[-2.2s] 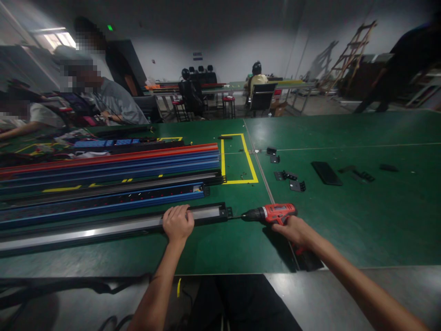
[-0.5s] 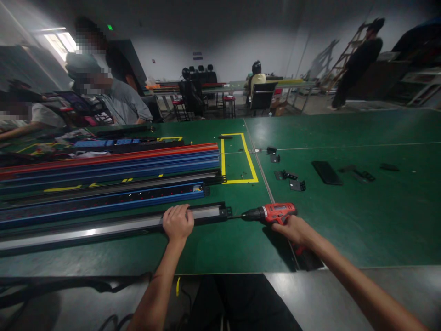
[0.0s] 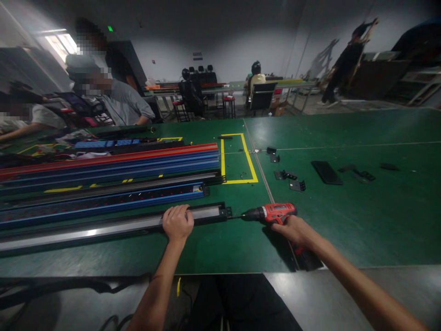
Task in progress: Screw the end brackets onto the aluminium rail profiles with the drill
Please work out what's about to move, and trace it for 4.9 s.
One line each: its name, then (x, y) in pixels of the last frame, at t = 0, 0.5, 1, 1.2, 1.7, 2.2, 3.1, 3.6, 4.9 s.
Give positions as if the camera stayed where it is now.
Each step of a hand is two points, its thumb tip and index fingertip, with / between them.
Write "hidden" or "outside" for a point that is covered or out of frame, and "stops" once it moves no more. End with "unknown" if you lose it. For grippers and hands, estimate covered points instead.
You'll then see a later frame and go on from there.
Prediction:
red cordless drill: (277, 214) (277, 214) (277, 214) (277, 214) (277, 214) (288, 216) (310, 220) stops
left hand: (187, 210)/(190, 206) (187, 210)/(190, 207) (187, 210)/(190, 207) (187, 210)/(190, 207) (187, 210)/(190, 207) (191, 209)/(191, 205) (249, 187)/(252, 183) (252, 186)/(254, 189) (260, 211)/(255, 215)

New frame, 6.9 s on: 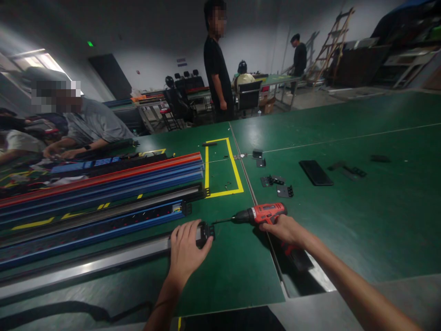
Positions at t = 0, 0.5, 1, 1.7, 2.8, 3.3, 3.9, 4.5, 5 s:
red cordless drill: (268, 214) (266, 214) (260, 212) (259, 213) (261, 217) (263, 223) (262, 215) (258, 204) (257, 204)
left hand: (208, 235)/(201, 222) (208, 234)/(202, 222) (207, 234)/(202, 223) (208, 235)/(203, 223) (196, 243)/(189, 227) (197, 242)/(189, 230) stops
right hand: (263, 226)/(272, 232) (261, 225)/(270, 231) (254, 225)/(264, 231) (252, 225)/(262, 232) (253, 228)/(264, 237) (254, 233)/(265, 245) (254, 226)/(267, 237) (254, 217)/(264, 219) (254, 218)/(264, 219)

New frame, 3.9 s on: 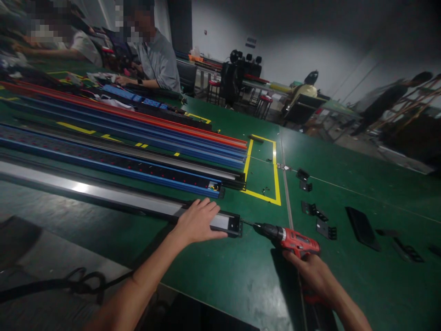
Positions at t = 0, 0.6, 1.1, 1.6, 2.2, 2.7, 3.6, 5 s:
red cordless drill: (299, 244) (295, 230) stops
right hand: (286, 250)/(295, 268) (287, 241)/(295, 248) stops

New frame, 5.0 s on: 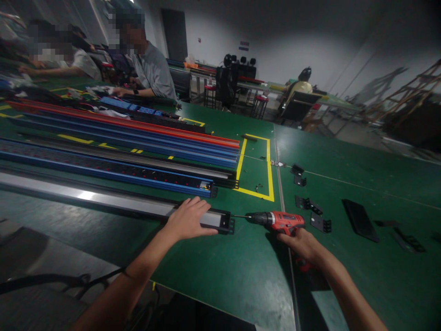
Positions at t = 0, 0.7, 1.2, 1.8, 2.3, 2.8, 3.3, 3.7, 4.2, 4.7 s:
red cordless drill: (285, 222) (286, 228) (286, 226) (285, 225) (286, 224) (292, 211) (290, 208) (287, 220) (284, 226) (284, 226)
right hand: (280, 235)/(288, 242) (280, 238)/(286, 246) (280, 236)/(285, 244) (280, 236)/(286, 244) (279, 235)/(286, 243) (284, 226)/(294, 234) (283, 224)/(293, 228) (279, 231)/(287, 239) (277, 236)/(285, 244) (279, 237)/(287, 247)

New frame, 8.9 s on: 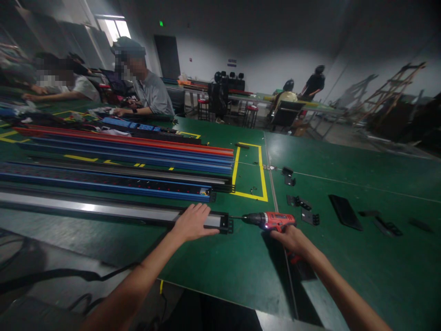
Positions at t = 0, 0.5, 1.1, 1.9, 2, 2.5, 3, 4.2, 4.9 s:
red cordless drill: (278, 221) (277, 221) (278, 221) (277, 221) (277, 221) (277, 221) (279, 209) (279, 215) (278, 219)
right hand: (274, 232)/(281, 240) (273, 232)/(281, 240) (273, 232)/(280, 238) (273, 232)/(280, 239) (273, 232)/(280, 239) (273, 232)/(279, 240) (274, 221)/(283, 228) (275, 226)/(281, 234) (275, 229)/(280, 237)

